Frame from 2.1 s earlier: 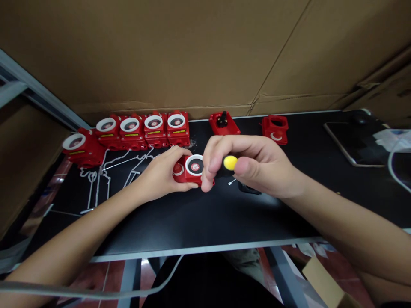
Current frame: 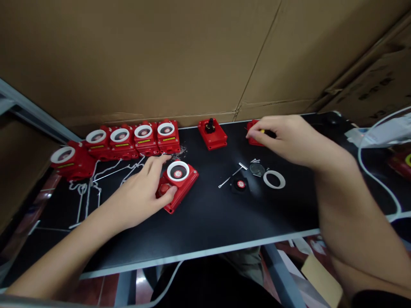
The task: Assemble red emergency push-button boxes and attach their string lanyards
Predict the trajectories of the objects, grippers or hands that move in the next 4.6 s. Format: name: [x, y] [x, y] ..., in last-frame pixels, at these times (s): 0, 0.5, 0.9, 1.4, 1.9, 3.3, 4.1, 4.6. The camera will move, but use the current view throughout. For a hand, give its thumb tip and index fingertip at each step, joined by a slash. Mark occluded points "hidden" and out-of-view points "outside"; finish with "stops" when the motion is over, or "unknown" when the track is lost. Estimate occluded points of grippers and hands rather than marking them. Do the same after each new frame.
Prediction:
black and yellow screwdriver: [268, 133] [268, 150] [262, 148] [231, 171] [224, 190] [217, 138] [210, 154] [210, 156]
left hand: [175, 186]/[169, 160] [159, 199]/[177, 170] [180, 204]/[175, 171] [179, 194]/[182, 170] [180, 197]/[187, 189] [184, 199]/[183, 158] stops
right hand: [249, 135]/[248, 142] [261, 159]/[260, 160] [259, 156]/[258, 158] [222, 173]/[221, 175] [208, 185]/[204, 187] [229, 115]/[209, 143] [212, 141]/[212, 161] [206, 152]/[208, 166]

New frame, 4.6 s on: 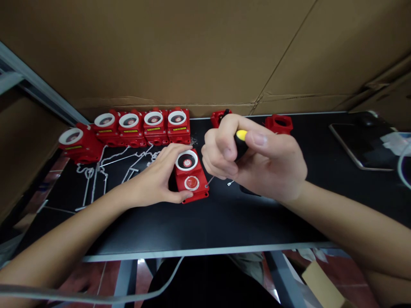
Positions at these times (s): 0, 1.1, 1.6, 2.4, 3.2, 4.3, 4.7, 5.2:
black and yellow screwdriver: [238, 145] [248, 142] [221, 161] [232, 148] [242, 163] [246, 154] [241, 155] [277, 100]
right hand: [238, 139]/[232, 158] [233, 147]/[232, 162] [218, 182]/[209, 163] [221, 176]/[225, 162] unknown

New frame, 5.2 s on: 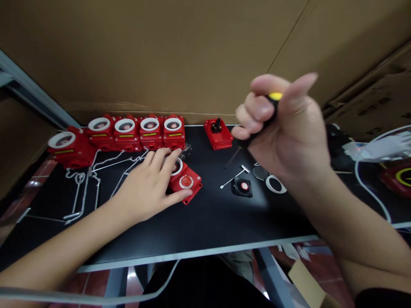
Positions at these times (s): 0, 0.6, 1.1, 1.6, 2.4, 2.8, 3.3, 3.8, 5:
red push-button box with white ring: [183, 180] [183, 176] [186, 174] [189, 174] [188, 176] [191, 175] [191, 175] [190, 173] [194, 184]
black and yellow screwdriver: [262, 118] [272, 152] [260, 152] [255, 151] [261, 155] [235, 168] [225, 183] [261, 147] [254, 150]
left hand: [191, 190]/[179, 152] [169, 183]/[179, 159] [182, 187]/[186, 164] [181, 183]/[189, 175] [181, 184]/[190, 175] [183, 185]/[197, 182] [183, 185]/[201, 181] [180, 184]/[196, 181] [179, 198]/[198, 197]
right hand: [291, 81]/[255, 99] [265, 159]/[263, 161] [255, 158]/[250, 161] [244, 157]/[250, 158] [261, 162]/[259, 166] [224, 171]/[218, 172] [216, 178]/[210, 179] [249, 155]/[230, 142] [266, 147]/[256, 133]

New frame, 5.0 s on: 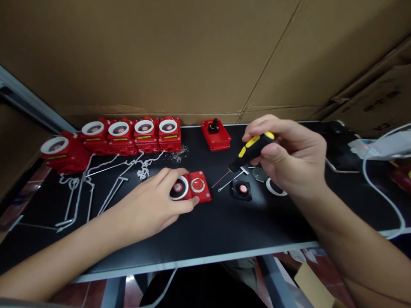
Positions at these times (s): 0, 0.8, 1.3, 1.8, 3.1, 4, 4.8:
black and yellow screwdriver: [248, 152] [247, 163] [245, 165] [230, 171] [229, 163] [240, 174] [240, 181]
left hand: [175, 202]/[195, 201] [179, 203]/[194, 199] [182, 203]/[193, 192] [174, 198]/[193, 199] stops
right hand: [261, 149]/[250, 134] [258, 164]/[244, 148] [256, 168]/[243, 150] [232, 180]/[218, 169] [224, 182]/[221, 161] [246, 184]/[230, 175] [255, 189]/[226, 195]

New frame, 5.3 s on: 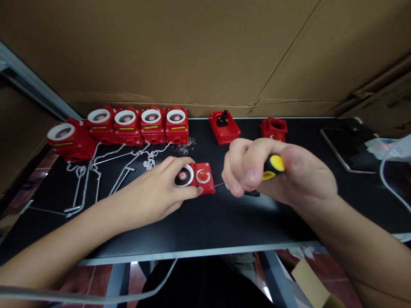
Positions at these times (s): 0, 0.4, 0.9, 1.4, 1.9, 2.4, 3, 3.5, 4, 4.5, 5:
red push-button box with white ring: [195, 178] [194, 178] [195, 177] [195, 178] [195, 177] [195, 178] [186, 170] [188, 176] [190, 179] [186, 172] [183, 164]
black and yellow screwdriver: hidden hidden hidden hidden hidden hidden [347, 93] [315, 120] [244, 151] [228, 159] [218, 170]
white string lanyard: [150, 162] [150, 162] [150, 162] [150, 162] [150, 162] [150, 162] hidden hidden hidden hidden [142, 167]
left hand: [180, 190]/[199, 192] [179, 190]/[197, 191] [180, 192]/[208, 189] [182, 189]/[206, 185] [184, 189]/[205, 186] [184, 189]/[203, 186] [183, 189]/[179, 145] [166, 194]/[181, 151] [171, 173]/[179, 161] [161, 173]/[179, 145] [147, 172]/[152, 162]
right hand: [307, 152]/[244, 187] [302, 147]/[251, 163] [279, 226]/[259, 191] [287, 170]/[245, 194] [318, 139]/[237, 177] [272, 220]/[243, 187] [404, 55]/[324, 92] [295, 117]/[284, 123] [241, 156]/[228, 143] [229, 162]/[217, 156] [227, 168]/[212, 174]

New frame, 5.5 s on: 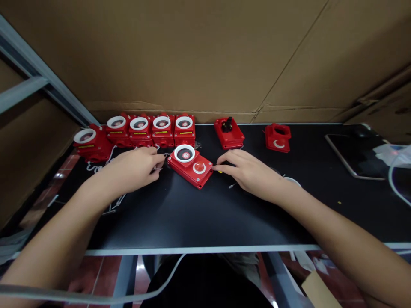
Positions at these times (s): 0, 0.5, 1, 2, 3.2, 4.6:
red push-button box with white ring: [190, 165] [190, 165] [190, 165] [197, 173] [208, 168] [207, 169]
white string lanyard: [156, 169] [176, 188] [166, 173] [155, 198] [200, 214] [261, 163]
left hand: [156, 170]/[154, 171] [170, 181]/[163, 188] [166, 165]/[161, 169] [172, 194]/[169, 201] [206, 220]/[201, 207] [200, 188]/[212, 169]
right hand: [227, 169]/[213, 169] [230, 169]/[212, 168] [215, 181]/[207, 159] [206, 191]/[205, 156] [207, 215]/[207, 209] [268, 148]/[266, 157]

